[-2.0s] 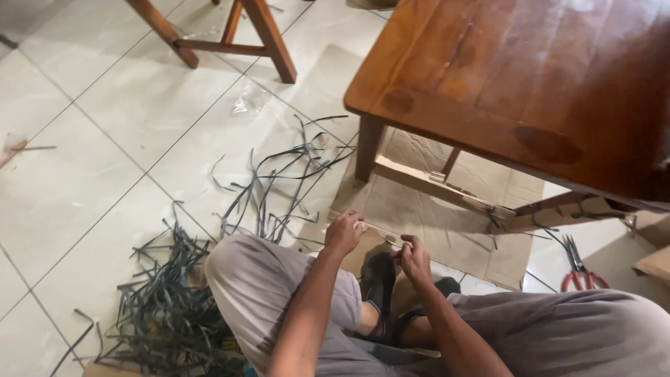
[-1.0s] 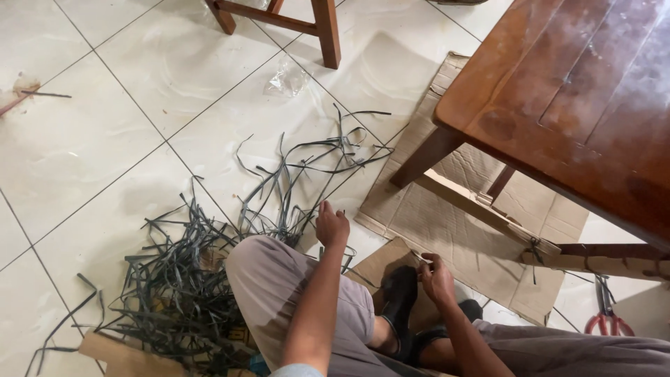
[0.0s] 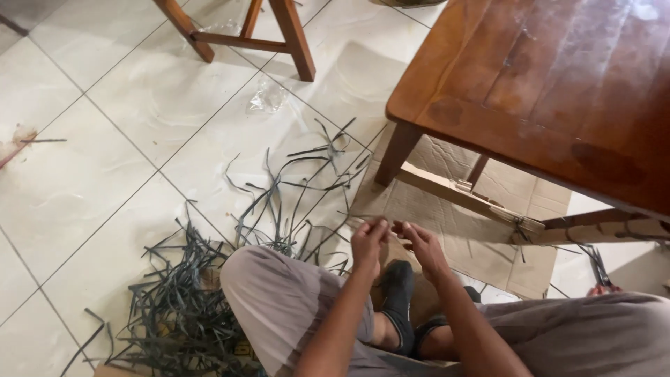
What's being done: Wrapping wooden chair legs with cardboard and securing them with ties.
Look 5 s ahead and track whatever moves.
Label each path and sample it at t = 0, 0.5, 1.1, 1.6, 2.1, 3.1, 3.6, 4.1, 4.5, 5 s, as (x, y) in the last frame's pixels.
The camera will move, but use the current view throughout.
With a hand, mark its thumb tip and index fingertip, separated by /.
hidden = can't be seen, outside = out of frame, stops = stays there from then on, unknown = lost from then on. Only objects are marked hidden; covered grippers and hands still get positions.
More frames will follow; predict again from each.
black plastic tie: (377, 222) (408, 249) (417, 221) (476, 222) (461, 207) (451, 199) (459, 198) (463, 196) (460, 196) (463, 190)
left hand: (385, 222)/(384, 220) (415, 254)/(415, 252) (400, 210)/(399, 206) (447, 198)/(452, 181) (451, 194)/(452, 185) (461, 191)/(453, 191) (465, 187)/(473, 185) (460, 197)/(461, 197) stops
right hand: (404, 223)/(397, 222) (405, 237)/(402, 245) (433, 235)/(435, 241) (479, 248)/(478, 254) (463, 212)/(460, 212) (447, 205)/(453, 202) (452, 210)/(448, 209) (459, 219)/(467, 199) (457, 203)/(456, 198) (470, 195)/(470, 193)

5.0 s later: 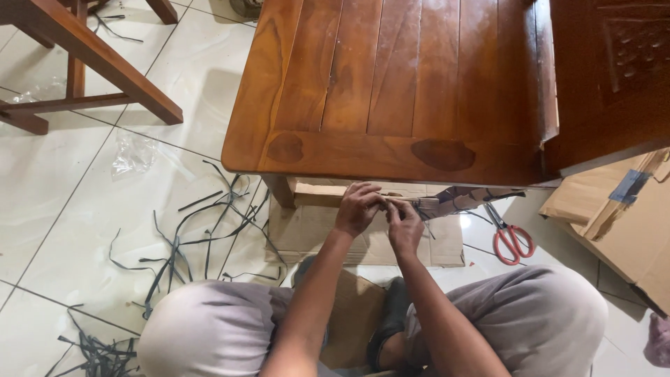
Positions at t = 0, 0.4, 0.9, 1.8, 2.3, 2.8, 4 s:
left hand: (383, 204)/(384, 203) (381, 203)/(385, 201) (376, 198)/(381, 193) (378, 192)/(375, 195) (384, 199)/(380, 201) (384, 195)/(381, 199) (380, 189)/(379, 193)
right hand: (390, 205)/(390, 203) (384, 207)/(383, 203) (384, 207)/(382, 202) (382, 219)/(380, 221) (385, 217)/(381, 212) stops

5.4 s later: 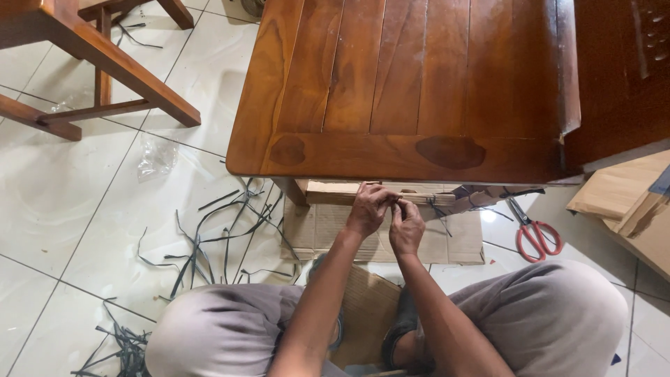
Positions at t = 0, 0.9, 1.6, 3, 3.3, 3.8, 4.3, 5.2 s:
black plastic tie: (397, 200) (387, 187) (381, 183) (387, 186) (389, 184) (392, 187) (393, 185) (411, 173)
right hand: (395, 206)/(395, 202) (397, 206)/(398, 205) (397, 205)/(395, 201) (391, 207)/(389, 202) (392, 205)/(391, 202) (392, 207)/(391, 203) (394, 204)/(392, 203) (395, 210)/(394, 216)

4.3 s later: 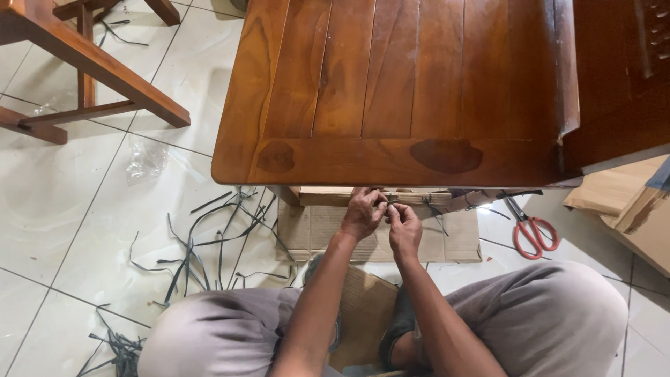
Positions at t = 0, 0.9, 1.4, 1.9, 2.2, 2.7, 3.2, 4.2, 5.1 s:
brown wooden chair: (429, 87) (429, 87) (429, 87) (429, 87) (438, 75) (451, 48) (460, 42) (449, 42) (459, 45)
black plastic tie: (389, 201) (394, 198) (419, 202) stops
black plastic tie: hidden hidden hidden hidden hidden hidden hidden (394, 252) (382, 261)
left hand: (385, 205)/(384, 203) (384, 199)/(384, 197) (388, 197)/(387, 195) (376, 202)/(367, 188) (360, 209)/(351, 188) (378, 195)/(369, 180) (383, 196)/(369, 169) (379, 188)/(370, 184) (376, 192)/(378, 195)
right hand: (391, 206)/(390, 205) (392, 212)/(391, 218) (414, 223)/(411, 229) (518, 193)/(545, 198) (503, 195)/(519, 196) (532, 160)/(549, 153) (540, 152)/(553, 147) (407, 242)/(411, 240) (392, 260)/(392, 257)

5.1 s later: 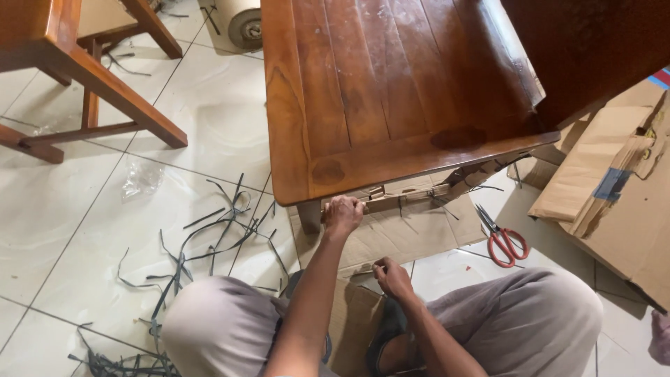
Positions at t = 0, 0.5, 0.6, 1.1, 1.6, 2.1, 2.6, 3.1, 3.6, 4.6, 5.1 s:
brown wooden chair: (424, 75) (420, 105) stops
black plastic tie: (366, 270) (364, 275) (360, 276) (351, 280) (345, 268) (335, 279) (335, 279) (334, 278) (334, 271) (321, 268) (346, 253)
left hand: (359, 203)/(361, 207) (358, 224)/(354, 203) (344, 235)/(344, 217) (296, 267)/(283, 253) (273, 273)/(266, 269) (218, 329)/(197, 333) (305, 309)/(303, 304) (292, 294)/(296, 286) (294, 297)/(285, 283) (309, 253)/(305, 250) (306, 251)/(302, 245)
right hand: (375, 268)/(375, 266) (369, 274)/(371, 270) (368, 275)/(369, 272) (357, 284)/(357, 279) (347, 273)/(351, 264) (336, 282)/(336, 270) (342, 281)/(341, 272) (340, 279)/(339, 270) (343, 275)/(341, 267) (331, 273)/(325, 265) (369, 250)/(367, 254)

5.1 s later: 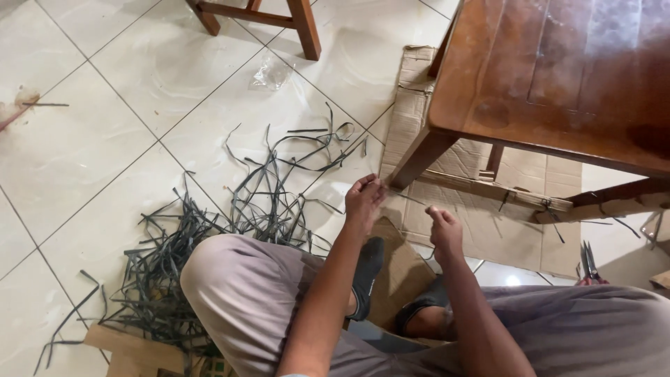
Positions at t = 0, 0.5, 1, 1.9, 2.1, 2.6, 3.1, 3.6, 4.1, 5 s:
black plastic tie: (410, 201) (448, 215) (467, 222) (429, 213) (428, 214) (440, 185) (436, 184) (438, 186) (439, 187) (441, 182)
left hand: (377, 181)/(374, 177) (453, 204)/(454, 200) (442, 191)/(449, 175) (443, 182)/(435, 187) (447, 179)/(440, 183) (444, 176)/(441, 178) (440, 187)/(442, 183) (435, 181)/(437, 184) (436, 182)/(438, 180) (449, 161)/(442, 166)
right hand: (432, 209)/(428, 213) (452, 213)/(445, 214) (468, 239)/(468, 237) (441, 185)/(444, 182) (438, 187)/(443, 185) (442, 191)/(440, 192) (446, 168)/(453, 179) (448, 168)/(463, 184) (456, 190)/(455, 187) (440, 189)/(437, 190)

